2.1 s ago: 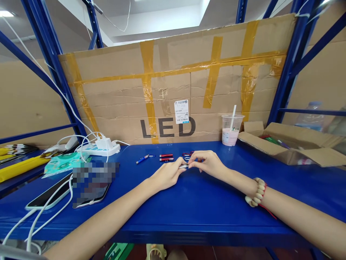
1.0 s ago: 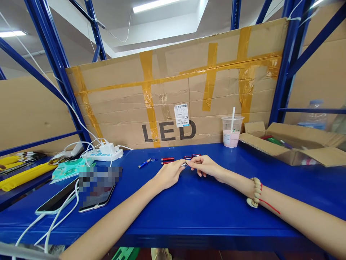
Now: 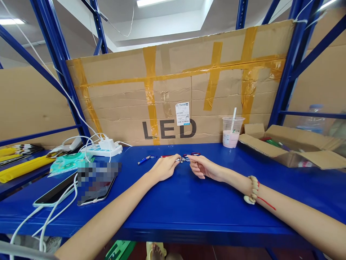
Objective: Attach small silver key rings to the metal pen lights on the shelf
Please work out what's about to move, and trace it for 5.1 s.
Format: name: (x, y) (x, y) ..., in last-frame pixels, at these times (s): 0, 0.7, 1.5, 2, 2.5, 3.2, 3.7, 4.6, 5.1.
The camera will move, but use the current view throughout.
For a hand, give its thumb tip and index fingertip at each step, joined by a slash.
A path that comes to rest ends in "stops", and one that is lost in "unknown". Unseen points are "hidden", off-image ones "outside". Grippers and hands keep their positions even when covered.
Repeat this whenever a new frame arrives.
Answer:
left hand: (179, 161)/(181, 161) (179, 158)/(179, 156) (178, 162)/(177, 158) (176, 160)/(175, 157) (176, 160)/(176, 157) (179, 162)/(180, 159) (179, 161)/(180, 157) (181, 163)/(182, 160) (180, 163)/(180, 160)
right hand: (188, 155)/(197, 166) (192, 154)/(192, 158) (192, 162)/(192, 160) (193, 158)/(194, 158) (195, 157)/(195, 157) (195, 154)/(194, 155) (192, 156)/(192, 157) (190, 165)/(190, 159) (192, 163)/(191, 163)

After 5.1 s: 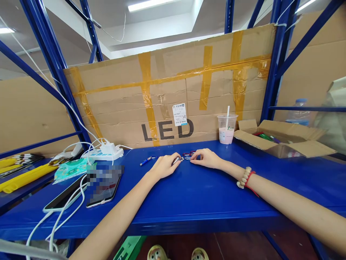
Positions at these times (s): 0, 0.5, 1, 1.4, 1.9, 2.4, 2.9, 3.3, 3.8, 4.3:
silver metal pen light: (176, 160) (177, 162) (176, 162) (176, 160) (177, 161) (175, 160) (176, 162) (176, 161) (174, 157) (171, 153)
left hand: (180, 161)/(181, 159) (181, 162)/(181, 161) (181, 162)/(181, 161) (181, 161)/(181, 159) (182, 163)/(181, 159) (179, 161)/(179, 160) (180, 162)/(180, 160) (181, 161)/(180, 161) (179, 157)/(178, 156) (176, 155)/(173, 155)
right hand: (192, 161)/(192, 161) (192, 158)/(190, 160) (193, 159)/(193, 160) (192, 160)/(192, 162) (192, 158)/(191, 159) (195, 155)/(194, 156) (195, 155)/(193, 155) (194, 155)/(193, 155) (195, 153)/(195, 153) (193, 157)/(192, 158)

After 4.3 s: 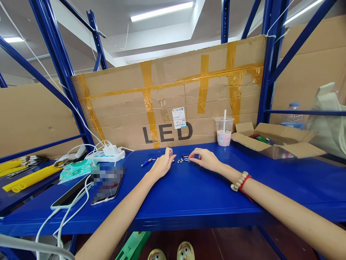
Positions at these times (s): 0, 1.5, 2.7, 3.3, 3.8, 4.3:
silver metal pen light: (170, 154) (181, 162) (184, 166) stops
small silver key ring: hidden (184, 158) (187, 165) hidden hidden hidden
left hand: (175, 155)/(172, 155) (185, 164)/(183, 165) (185, 166)/(185, 167) (187, 164)/(186, 164) (187, 163)/(188, 162) (187, 163)/(188, 166)
right hand: (191, 158)/(190, 159) (187, 158)/(186, 158) (189, 164)/(188, 166) (189, 162)/(190, 168) stops

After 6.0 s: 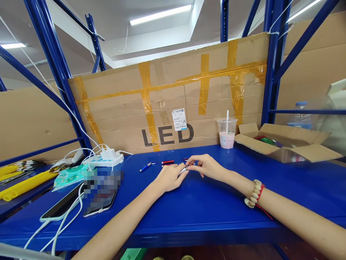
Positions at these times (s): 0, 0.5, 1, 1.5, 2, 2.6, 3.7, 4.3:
right hand: (187, 168)/(187, 167) (189, 171)/(190, 170) (187, 172)/(189, 170) (189, 172)/(192, 170) (190, 173)/(192, 171) (189, 173)/(193, 171) (189, 172)/(192, 173) (189, 173)/(193, 175)

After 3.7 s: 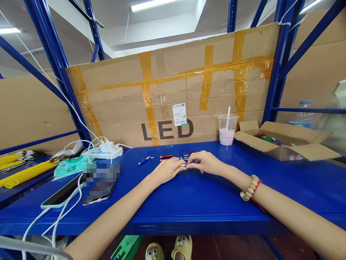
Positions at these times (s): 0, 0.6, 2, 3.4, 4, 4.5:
small silver key ring: (186, 165) (186, 166) (185, 165) (186, 161) (185, 161) (184, 157)
left hand: (186, 168)/(184, 167) (186, 169)/(183, 169) (186, 169)/(185, 169) (184, 164)/(187, 162) (184, 163)/(188, 159) (182, 160)/(186, 159)
right hand: (186, 166)/(190, 167) (186, 167)/(190, 169) (185, 167)/(190, 171) (186, 161)/(190, 169) (185, 160)/(189, 168) (184, 155)/(188, 163)

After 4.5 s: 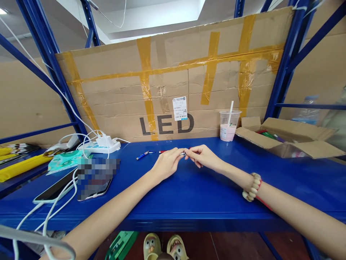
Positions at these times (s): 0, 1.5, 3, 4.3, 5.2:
right hand: (184, 151)/(188, 159) (184, 155)/(185, 159) (185, 156)/(184, 153) (186, 159)/(187, 157) (186, 159)/(187, 157)

